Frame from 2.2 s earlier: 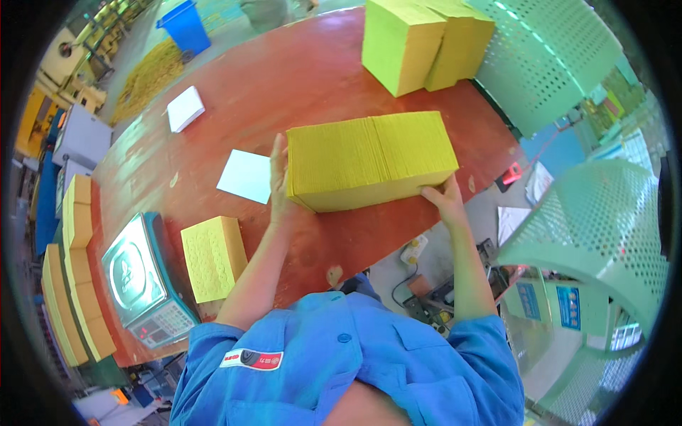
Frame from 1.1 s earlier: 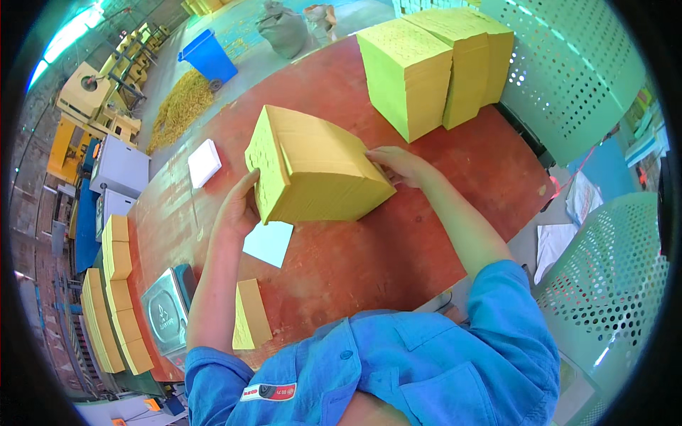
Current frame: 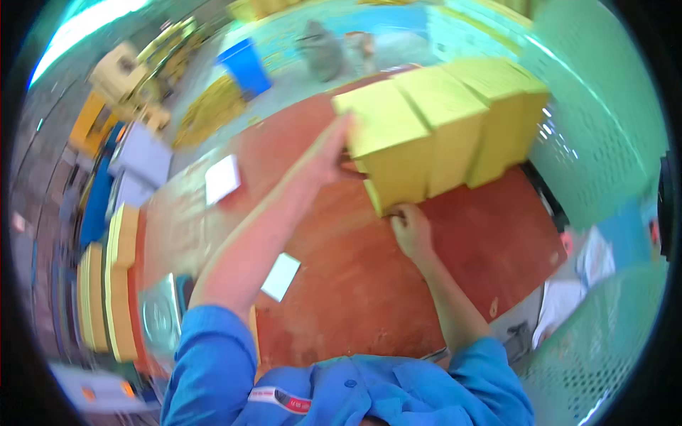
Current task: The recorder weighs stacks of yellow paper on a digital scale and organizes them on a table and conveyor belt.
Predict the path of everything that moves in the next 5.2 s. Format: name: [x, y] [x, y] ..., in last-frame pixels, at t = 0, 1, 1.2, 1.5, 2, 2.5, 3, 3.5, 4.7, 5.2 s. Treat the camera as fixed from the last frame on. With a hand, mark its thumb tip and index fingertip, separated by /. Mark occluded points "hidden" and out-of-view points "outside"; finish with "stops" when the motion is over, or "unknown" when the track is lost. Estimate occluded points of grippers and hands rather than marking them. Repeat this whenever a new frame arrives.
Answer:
tall yellow paper stack: [386, 144] [388, 157] stops
yellow paper stack: hidden [122, 243] [122, 243] [122, 243] [122, 243] [140, 244] [145, 320] [141, 334] [138, 316] [141, 316]
yellow paper stack: hidden [127, 212] [127, 212] [127, 212] [127, 212] [142, 207] [145, 276] [130, 303] [130, 303] [144, 294]
left hand: [359, 113]/[375, 125] [121, 331]/[128, 328] [105, 325]/[112, 322] [105, 292]/[102, 285] [122, 212]/[118, 204] [137, 203]/[136, 196] [138, 274]/[135, 261] [146, 342]/[129, 323] [140, 328]/[154, 328] [149, 302]/[132, 283]
right hand: [399, 217]/[399, 211] [168, 386]/[161, 377] [166, 387]/[159, 376] [162, 373]/[152, 364] [164, 359]/[158, 350] [163, 361]/[162, 352] [163, 360]/[156, 349] [185, 383]/[186, 379] [149, 331]/[130, 308] [148, 341]/[127, 322]

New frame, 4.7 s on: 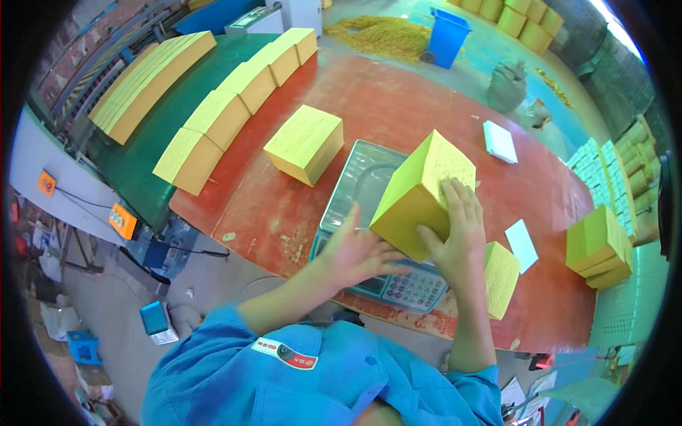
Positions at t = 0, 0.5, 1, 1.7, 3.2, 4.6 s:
yellow paper stack: [423, 197] [407, 222] stops
yellow paper stack: [305, 144] [306, 146] [243, 222] [223, 243] [447, 158] [436, 167]
left hand: [359, 204]/[407, 223] [319, 163]/[313, 122] [219, 241]/[226, 201] [209, 255]/[215, 238] [447, 119]/[434, 126] [220, 248]/[210, 235]
right hand: [427, 229]/[447, 184] [425, 245]/[440, 202] [266, 208]/[278, 180] [231, 260]/[251, 238] [479, 178]/[467, 171] [524, 321]/[514, 304]

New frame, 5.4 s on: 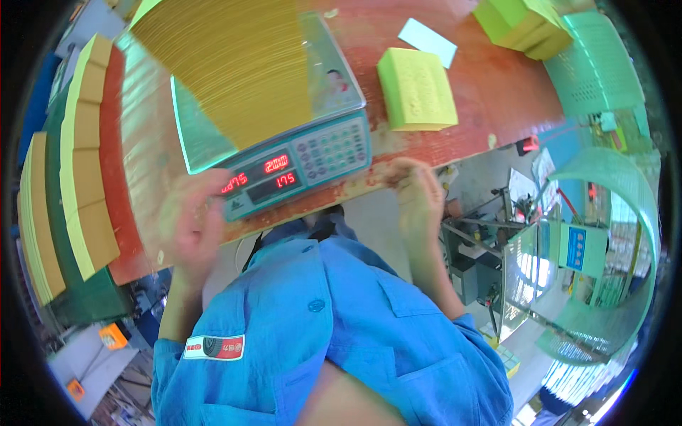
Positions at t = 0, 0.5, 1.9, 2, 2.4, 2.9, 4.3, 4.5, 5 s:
yellow paper stack: [259, 104] [259, 104] [259, 104] [259, 104] [259, 104] [259, 104] [259, 104] [259, 104] [241, 129]
yellow paper stack: [218, 37] [218, 37] [218, 37] [218, 37] [218, 37] [218, 37] [218, 37] [218, 37] [195, 43]
thin bunch of yellow paper sheets: hidden [427, 85] hidden hidden outside outside hidden hidden hidden
left hand: [216, 195]/[220, 182] [421, 127]/[427, 111] unknown
right hand: [419, 170]/[400, 163] [451, 193]/[441, 184] outside outside outside outside outside outside outside/[254, 15]

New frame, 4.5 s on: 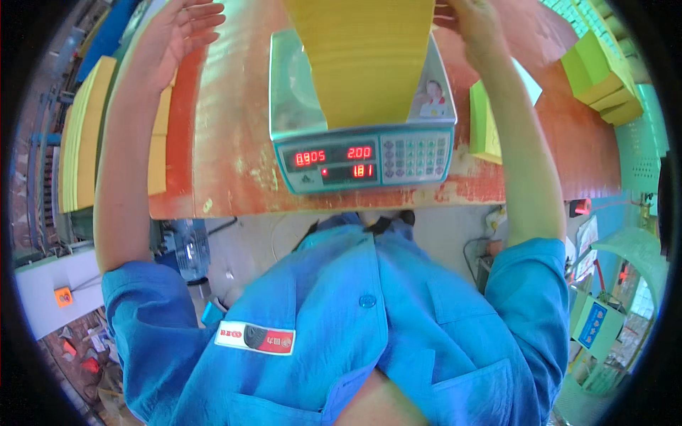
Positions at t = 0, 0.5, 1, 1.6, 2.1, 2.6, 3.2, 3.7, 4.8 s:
yellow paper stack: [365, 91] [336, 109] [350, 107] [545, 159] [570, 165] [584, 145] [591, 140] [603, 149] [587, 133]
yellow paper stack: [362, 27] [302, 17] [317, 15] [483, 109] [541, 142] [560, 122] [572, 118] [583, 123] [558, 103]
left hand: outside/[211, 0] outside outside [446, 105]/[446, 95] [536, 112]/[531, 118] [576, 128]/[558, 102] [575, 146]/[572, 104] [587, 134]/[584, 100] [549, 113]/[546, 106]
right hand: outside outside/[373, 6] [389, 137]/[371, 141] [594, 175]/[580, 159] [600, 168]/[593, 168] [602, 169]/[601, 145] [617, 165]/[614, 147] [621, 164]/[619, 149] [597, 151]/[590, 140]

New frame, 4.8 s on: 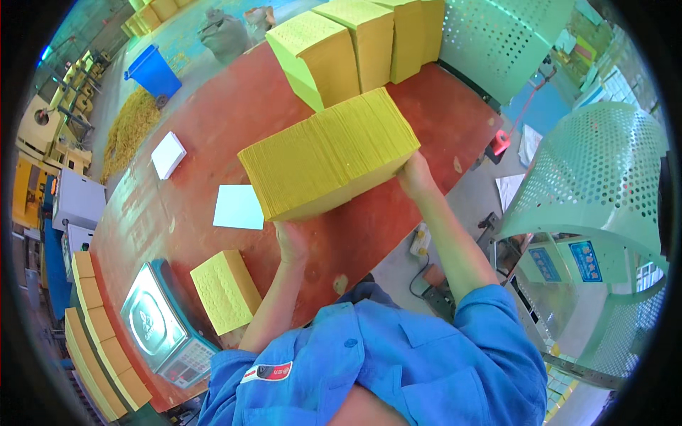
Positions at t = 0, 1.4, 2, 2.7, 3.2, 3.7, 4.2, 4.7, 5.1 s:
yellow paper stack: [370, 138] [289, 183] [307, 165] [291, 129] [294, 113] [275, 114] stops
yellow paper stack: [290, 173] [219, 198] [245, 158] [250, 90] [267, 71] [257, 77] stops
yellow paper stack: [132, 391] [132, 391] [132, 391] [132, 391] [132, 391] [132, 391] [133, 385] [158, 397] [160, 410]
left hand: [276, 208]/[284, 189] [188, 215]/[206, 208] [221, 163]/[234, 160] [242, 86]/[253, 95] [243, 62]/[258, 70] [158, 316]/[148, 304] [128, 390]/[119, 394] [162, 405]/[140, 397] [158, 423]/[156, 408]
right hand: [395, 145]/[381, 140] [313, 158]/[295, 169] [361, 171]/[358, 167] [302, 156]/[309, 144] [301, 149]/[301, 133] [304, 138]/[299, 129] [206, 405]/[203, 404] [205, 412]/[206, 403] [185, 425]/[162, 411]

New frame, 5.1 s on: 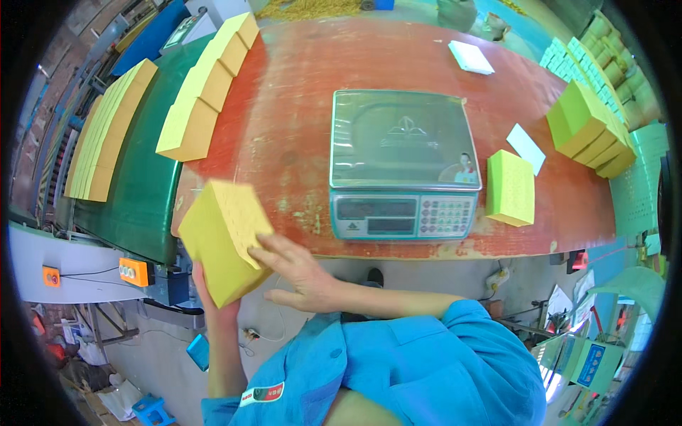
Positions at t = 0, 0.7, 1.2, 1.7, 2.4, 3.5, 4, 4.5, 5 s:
yellow paper stack: [227, 241] [381, 116] [400, 158] stops
yellow paper stack: [186, 130] [186, 130] [190, 131] [246, 215] [258, 259] [381, 57] [378, 65] [384, 109] [384, 109]
left hand: [198, 257]/[212, 233] [301, 171]/[333, 174] [204, 141]/[180, 121] [211, 233]/[201, 202] [230, 280]/[238, 262] [350, 20]/[357, 41] [358, 74]/[354, 59] [219, 222]/[214, 214] [218, 215]/[214, 205]
right hand: [269, 291]/[255, 247] [402, 157]/[405, 103] [288, 205]/[281, 147] [251, 199]/[258, 169] [258, 240]/[269, 205] [422, 57]/[408, 74] [431, 71]/[409, 75] [508, 236]/[498, 229] [483, 252]/[476, 244]

